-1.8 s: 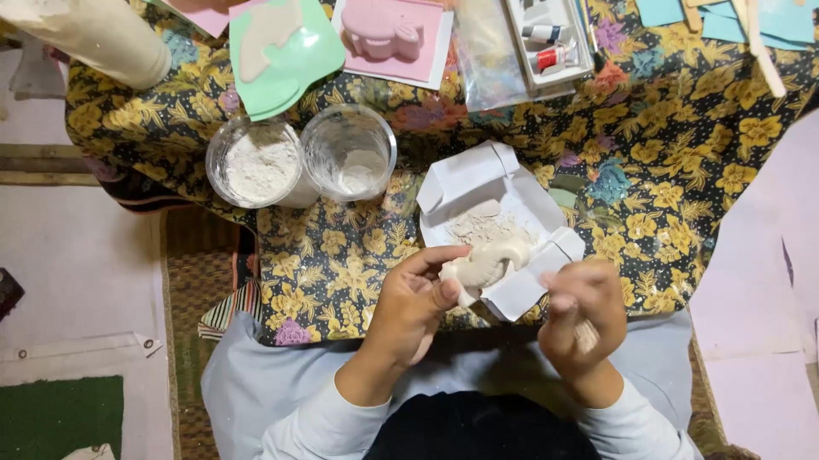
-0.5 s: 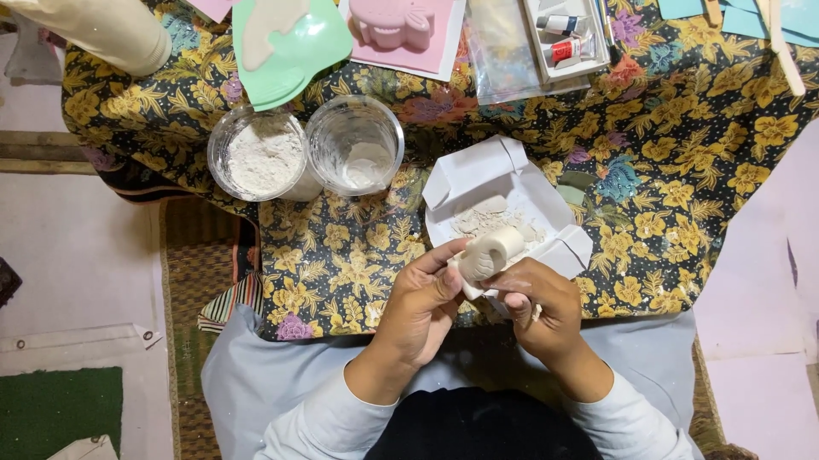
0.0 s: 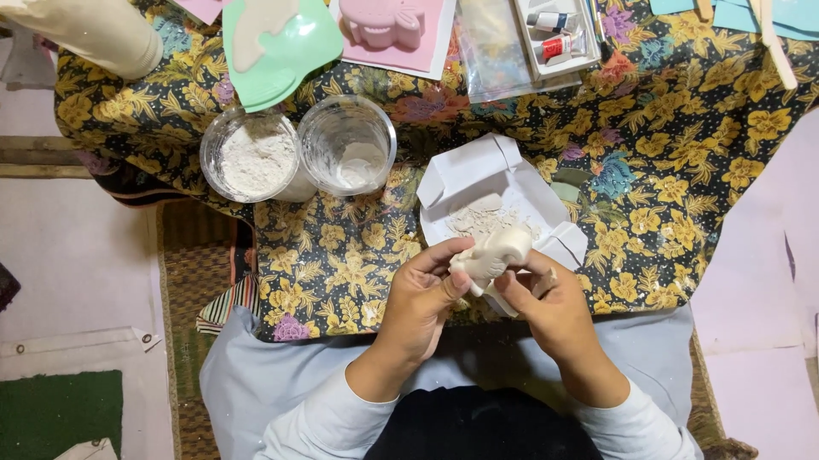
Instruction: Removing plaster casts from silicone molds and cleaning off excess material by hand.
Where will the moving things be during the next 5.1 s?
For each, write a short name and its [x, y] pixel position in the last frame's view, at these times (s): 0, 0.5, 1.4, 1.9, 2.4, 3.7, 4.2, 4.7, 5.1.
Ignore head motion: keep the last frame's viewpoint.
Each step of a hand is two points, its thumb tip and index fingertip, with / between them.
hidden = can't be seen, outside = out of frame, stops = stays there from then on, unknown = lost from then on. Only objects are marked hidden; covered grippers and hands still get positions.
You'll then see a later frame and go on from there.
white plaster animal cast: [493, 258] [500, 264] [490, 251] [473, 240] [477, 243] [476, 241] [481, 242] [472, 236] [480, 242]
small wooden scraping stick: [545, 281] [540, 274] [551, 267] [541, 261] [497, 271] stops
left hand: [468, 273]/[469, 242] [480, 279]/[476, 243] [462, 266]/[468, 237] [452, 259]/[462, 232] [461, 275]/[460, 238] [464, 262]/[458, 228] [468, 263]/[463, 231] [457, 265]/[460, 229] [464, 271]/[466, 235]
right hand: [494, 276]/[488, 265] [492, 282]/[499, 278] [521, 254]/[510, 256] [521, 256]/[507, 249] [501, 282]/[499, 259] [494, 263]/[490, 251] [499, 263]/[495, 254] [496, 274]/[497, 245] [500, 276]/[501, 261]

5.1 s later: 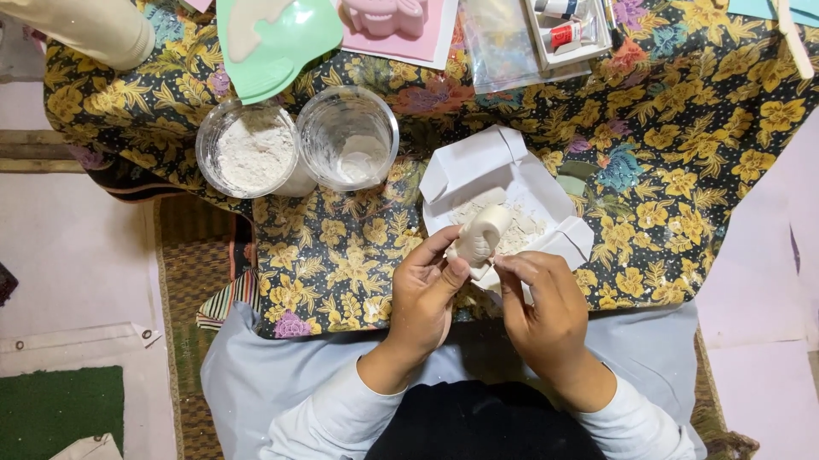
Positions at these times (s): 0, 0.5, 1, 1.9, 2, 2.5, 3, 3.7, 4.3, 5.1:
white plaster animal cast: [481, 238] [478, 238] [472, 240] [473, 237] [474, 237] [463, 230] [471, 235] [445, 222] [478, 204] [464, 191]
small wooden scraping stick: [495, 262] [497, 261] [512, 259] [508, 265] [506, 263] [510, 263] [503, 284] [530, 236] [539, 188] [492, 202]
left hand: [464, 266]/[467, 230] [465, 271]/[464, 234] [450, 253]/[472, 225] [449, 251]/[461, 219] [451, 255]/[465, 223] [447, 239]/[468, 213] [465, 246]/[477, 217] [463, 236]/[451, 187] [454, 181]/[480, 124] [444, 173]/[481, 136]
right hand: [502, 272]/[503, 257] [500, 272]/[502, 254] [516, 267]/[521, 255] [508, 260]/[503, 254] [508, 260]/[503, 257] [506, 268]/[501, 248] [483, 267]/[489, 264] [528, 244]/[512, 224] [554, 208]/[548, 184] [507, 214]/[496, 199]

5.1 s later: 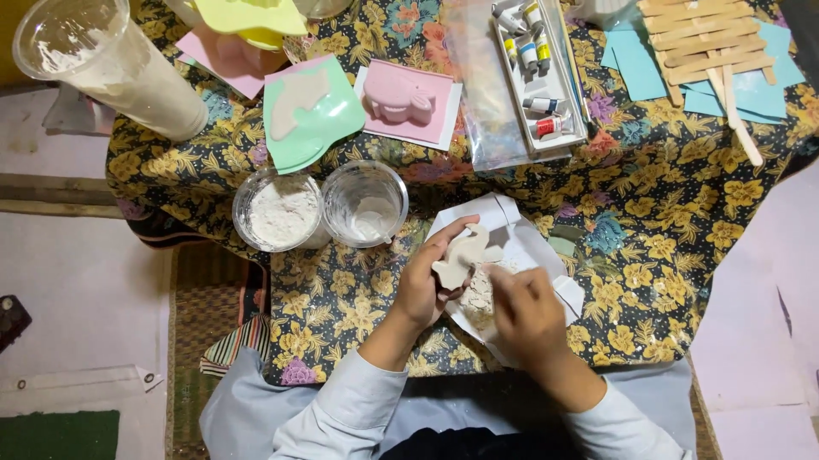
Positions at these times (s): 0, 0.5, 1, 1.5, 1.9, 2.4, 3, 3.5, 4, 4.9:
small wooden scraping stick: [485, 267] [483, 254] [490, 258] [474, 269] [484, 260] [481, 254] [484, 269] [494, 248] [497, 261] [482, 268]
right hand: [499, 278]/[488, 265] [502, 268]/[494, 254] [505, 270]/[497, 258] [492, 283]/[476, 268] [499, 279]/[488, 257] [508, 271]/[492, 255] [485, 297]/[488, 274] [514, 268]/[505, 255] [509, 274]/[504, 261] [491, 273]/[494, 275]

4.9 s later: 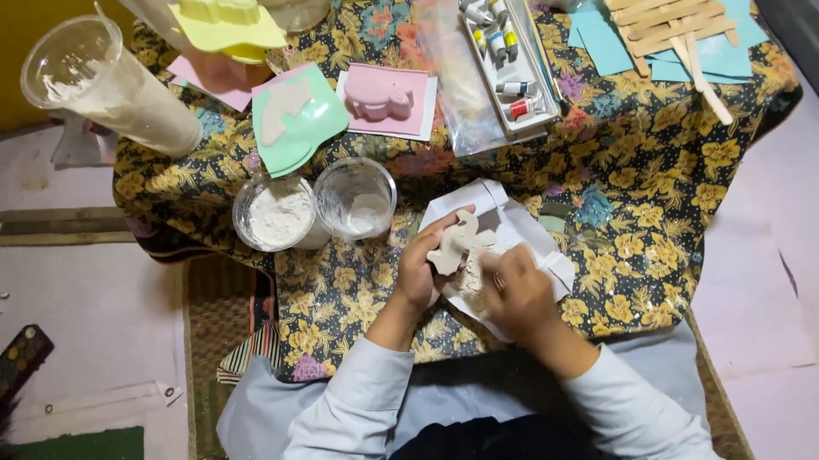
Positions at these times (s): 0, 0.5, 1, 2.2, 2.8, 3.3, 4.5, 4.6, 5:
white plaster animal cast: [453, 244] [455, 248] [452, 245] [448, 225] [464, 233] [467, 240] [469, 235] [470, 240] [467, 241]
small wooden scraping stick: [473, 257] [485, 228] [479, 252] [503, 235] [475, 253] [497, 252] [477, 260] [495, 235] [483, 254]
left hand: [443, 237]/[466, 209] [443, 237]/[468, 209] [439, 234]/[465, 206] [427, 221]/[447, 192] [446, 232]/[461, 208] [454, 235]/[466, 208] [446, 230]/[462, 214] stops
right hand: [482, 261]/[485, 262] [504, 240]/[505, 240] [489, 255]/[493, 257] [519, 245]/[496, 238] [489, 266]/[481, 256] [508, 270]/[506, 257] [505, 264]/[490, 264] [520, 238]/[507, 243] [502, 262]/[488, 260]

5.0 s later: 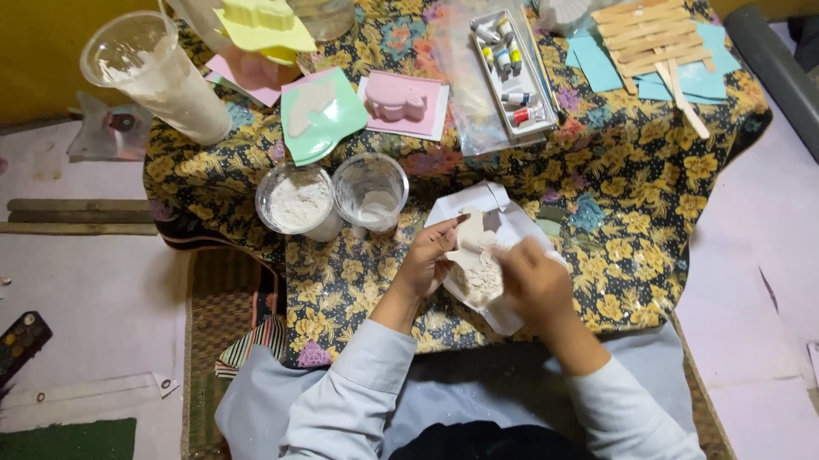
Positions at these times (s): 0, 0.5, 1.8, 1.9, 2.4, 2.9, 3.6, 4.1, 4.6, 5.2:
small wooden scraping stick: [486, 248] [488, 232] [479, 259] [479, 258] [473, 261] [502, 247] [505, 247] [501, 251] [500, 254] [493, 259]
left hand: [451, 228]/[465, 214] [454, 236]/[469, 222] [453, 229]/[467, 213] [453, 229]/[467, 213] [452, 230]/[464, 214] [476, 248]/[468, 208] [477, 246]/[466, 209] [471, 242]/[462, 209] stops
right hand: [503, 255]/[491, 252] [512, 232]/[499, 234] [498, 268]/[487, 265] [501, 265]/[485, 262] [492, 273]/[481, 265] [506, 252]/[506, 246] [506, 250]/[506, 246] [505, 256]/[502, 251] [503, 258]/[502, 254] [496, 268]/[500, 264]

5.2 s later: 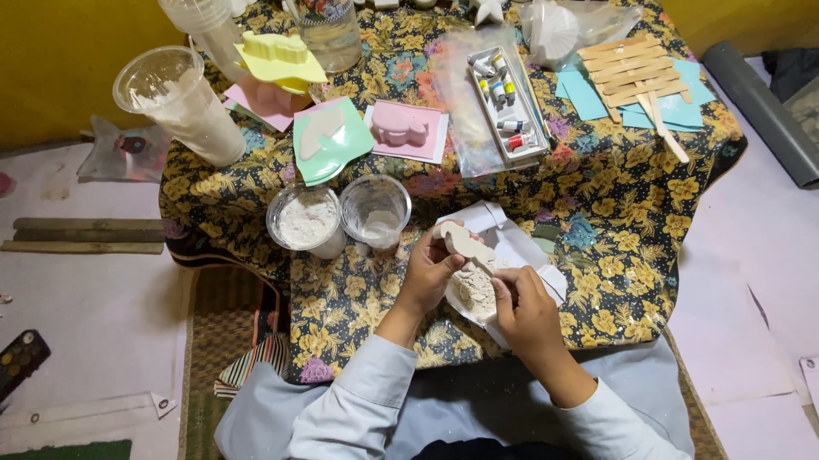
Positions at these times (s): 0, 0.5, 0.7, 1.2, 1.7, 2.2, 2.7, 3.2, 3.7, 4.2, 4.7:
white plaster animal cast: [466, 244] [468, 248] [466, 253] [465, 267] [462, 268] [458, 264] [458, 266] [459, 264] [463, 268] [453, 306] [468, 303]
small wooden scraping stick: [490, 272] [491, 260] [485, 266] [497, 253] [491, 256] [485, 263] [476, 274] [500, 246] [511, 249] [497, 270] hidden
left hand: [468, 257]/[462, 223] [461, 253]/[465, 214] [451, 244]/[465, 218] [456, 250]/[479, 235] [455, 253]/[484, 231] [451, 252]/[483, 228] [452, 252]/[485, 228] [448, 254]/[483, 230] [449, 254]/[468, 228] [431, 288]/[454, 265] [467, 317]/[461, 265]
right hand: [493, 280]/[497, 277] [500, 265]/[502, 264] [498, 271]/[497, 269] [508, 258]/[506, 255] [498, 262]/[499, 259] [494, 272]/[491, 268] [485, 282]/[480, 278] [510, 257]/[506, 253] [525, 256]/[509, 249] [511, 281]/[500, 266] [472, 308]/[467, 274]

